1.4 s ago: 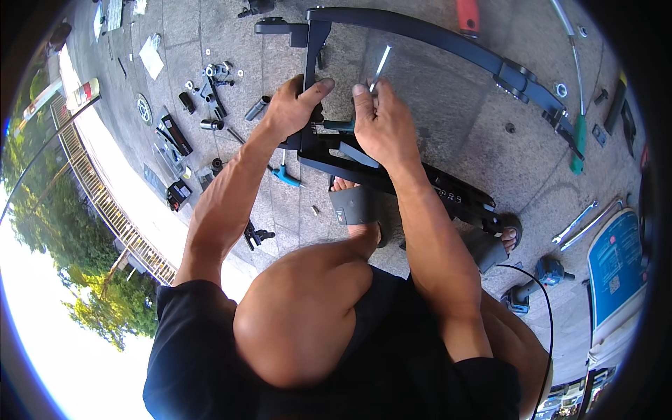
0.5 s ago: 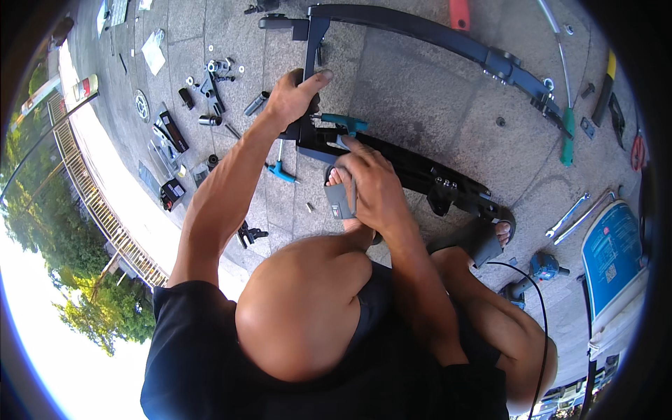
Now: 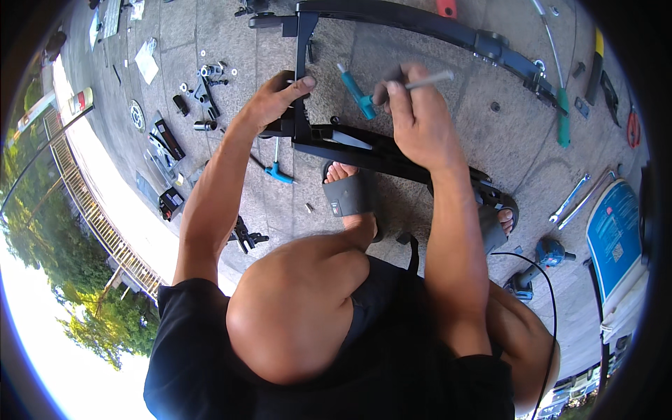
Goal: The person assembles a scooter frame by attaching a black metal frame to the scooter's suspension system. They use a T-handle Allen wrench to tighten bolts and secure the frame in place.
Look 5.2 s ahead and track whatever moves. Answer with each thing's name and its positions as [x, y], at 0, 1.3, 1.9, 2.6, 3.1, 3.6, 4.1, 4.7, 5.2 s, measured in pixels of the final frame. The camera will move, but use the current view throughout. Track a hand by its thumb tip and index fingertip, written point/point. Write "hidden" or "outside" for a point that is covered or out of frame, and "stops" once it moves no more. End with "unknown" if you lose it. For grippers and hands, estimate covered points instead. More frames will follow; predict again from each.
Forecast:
teal T-handle Allen wrench: [376, 99] [342, 109] [346, 106] [340, 88] [333, 93] [342, 96] [345, 114] [339, 109] [336, 140]
black metal swingarm frame: [300, 69] [296, 75] [299, 70] [331, 22] [331, 22] [331, 22] [331, 22] [331, 22] [306, 68]
left hand: [311, 79]/[297, 81] [277, 91]/[274, 81] [302, 94]/[293, 88] [336, 69]/[335, 67] [333, 58]/[331, 60] [348, 53]/[347, 50] [354, 82]/[353, 79] [270, 84]/[264, 75] [290, 103]/[286, 88]
right hand: [392, 85]/[389, 84] [330, 71]/[332, 71] [341, 101]/[336, 87] [334, 107]/[334, 85] [339, 128]/[337, 117] [339, 133]/[341, 126] [341, 143]/[342, 135] [340, 140]/[338, 134] [345, 142]/[337, 137]

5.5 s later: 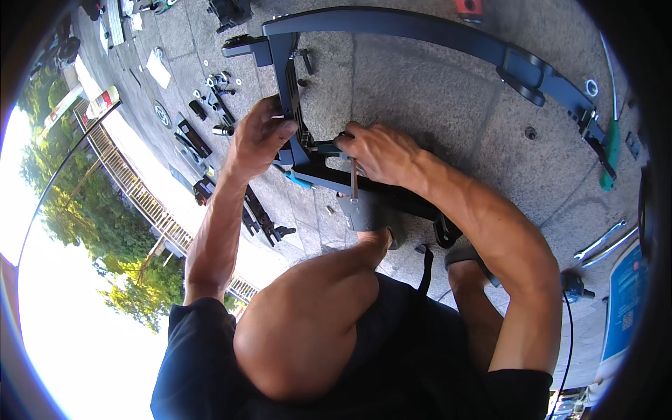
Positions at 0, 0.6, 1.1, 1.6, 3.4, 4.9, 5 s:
teal T-handle Allen wrench: [353, 168] [372, 162] [368, 168] [339, 172] [351, 128] [384, 173] [386, 170]
black metal swingarm frame: [289, 100] [285, 125] stops
left hand: [295, 122]/[288, 99] [368, 173]/[368, 161] [376, 188]/[378, 162] [375, 239]/[378, 231] [343, 71]/[341, 64] [376, 194]/[381, 170] [374, 193]/[378, 168]
right hand: [360, 161]/[349, 147] [354, 178]/[354, 158] [360, 175]/[359, 150] [369, 164]/[370, 132] [349, 137]/[353, 128] [404, 141]/[391, 129] [411, 139]/[398, 126]

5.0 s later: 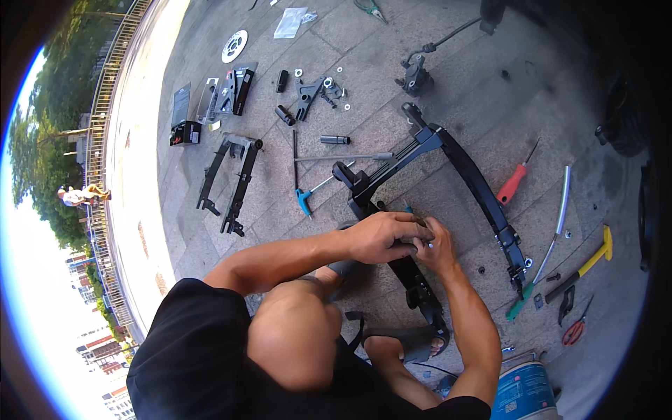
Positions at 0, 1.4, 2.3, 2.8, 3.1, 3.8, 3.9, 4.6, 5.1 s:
teal T-handle Allen wrench: [420, 239] [450, 267] stops
left hand: [409, 247]/[426, 235] [304, 137]/[308, 133] [290, 105]/[293, 102] [267, 244]/[276, 244] [179, 361]/[186, 364] [141, 5]/[149, 6] outside outside outside
right hand: [418, 235]/[418, 223] [225, 247]/[225, 200] [385, 235]/[380, 203] outside unknown

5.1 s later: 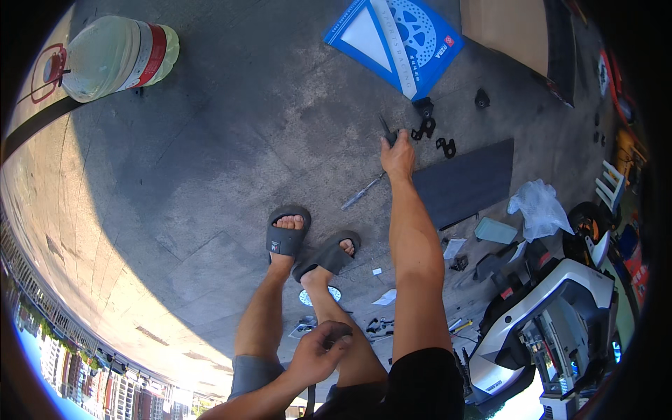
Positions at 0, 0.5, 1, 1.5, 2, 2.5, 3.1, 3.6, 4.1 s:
black hex bit socket: [390, 133] [368, 373] outside outside outside outside outside [369, 412] [412, 391]
left hand: [344, 339]/[345, 330] [325, 378]/[318, 355] [74, 268]/[78, 251] outside outside [300, 417]/[300, 414] [338, 413]/[333, 413] outside [369, 419]/[372, 418]
right hand: [385, 140]/[401, 135] [409, 373]/[419, 360] outside outside outside outside outside outside [408, 389]/[411, 388]

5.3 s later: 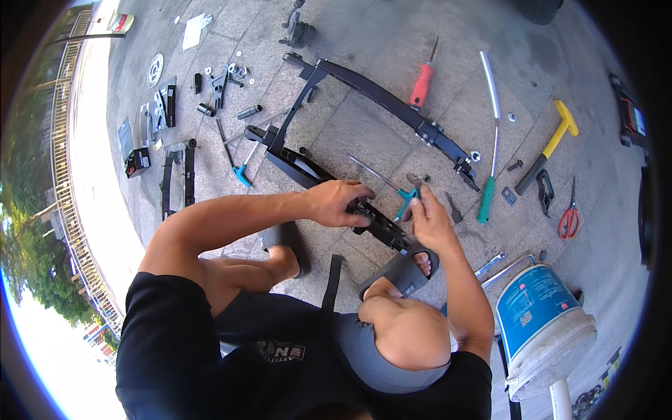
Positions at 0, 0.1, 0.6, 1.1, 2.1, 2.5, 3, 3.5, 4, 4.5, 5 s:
black L-shaped Allen key: [376, 196] [380, 190] [352, 118] [348, 107] [346, 112] [345, 113] [360, 123] [348, 109] [322, 92] [327, 77] [334, 93]
left hand: [365, 218]/[369, 196] [380, 201]/[377, 195] [332, 99]/[335, 107] [329, 88]/[330, 92] [325, 89]/[329, 92] [322, 87]/[328, 90] [315, 87]/[330, 89] [320, 86]/[334, 89] [357, 107]/[357, 95] [330, 63]/[326, 57] [355, 68]/[355, 60]
right hand: [415, 204]/[416, 183] [389, 202]/[393, 172] [367, 134]/[365, 131] [362, 119]/[357, 120] [354, 134]/[356, 135] [352, 138]/[355, 139] [356, 135]/[357, 136] [356, 109]/[349, 117] [337, 110]/[337, 105] [323, 87]/[331, 86] [320, 88]/[316, 91]

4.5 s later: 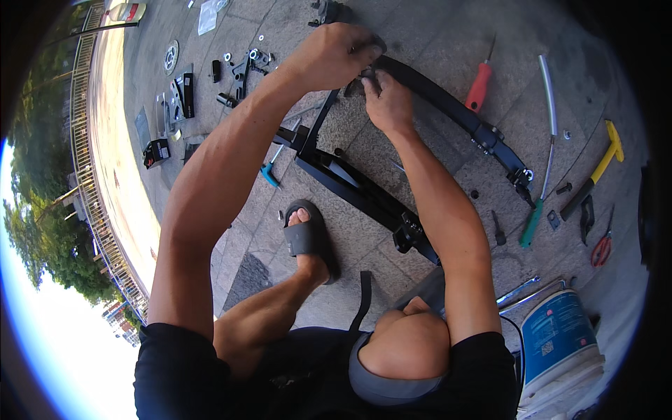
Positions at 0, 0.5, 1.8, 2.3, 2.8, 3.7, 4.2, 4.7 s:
black L-shaped Allen key: [370, 69] [377, 88] [364, 100] [357, 99] [348, 125] [360, 112] [369, 107] [339, 122]
left hand: [376, 54]/[370, 46] [406, 62]/[404, 51] [362, 102]/[362, 101] [354, 101]/[354, 108] [345, 137]/[348, 145] [369, 122]/[364, 110] [387, 110]/[379, 97] [332, 143]/[330, 138]
right hand: [363, 79]/[372, 77] [359, 80]/[354, 83] [365, 81]/[356, 90] [358, 83]/[354, 95] [353, 86]/[353, 95] [349, 83]/[344, 92] [346, 78]/[344, 89] [343, 82]/[338, 87]

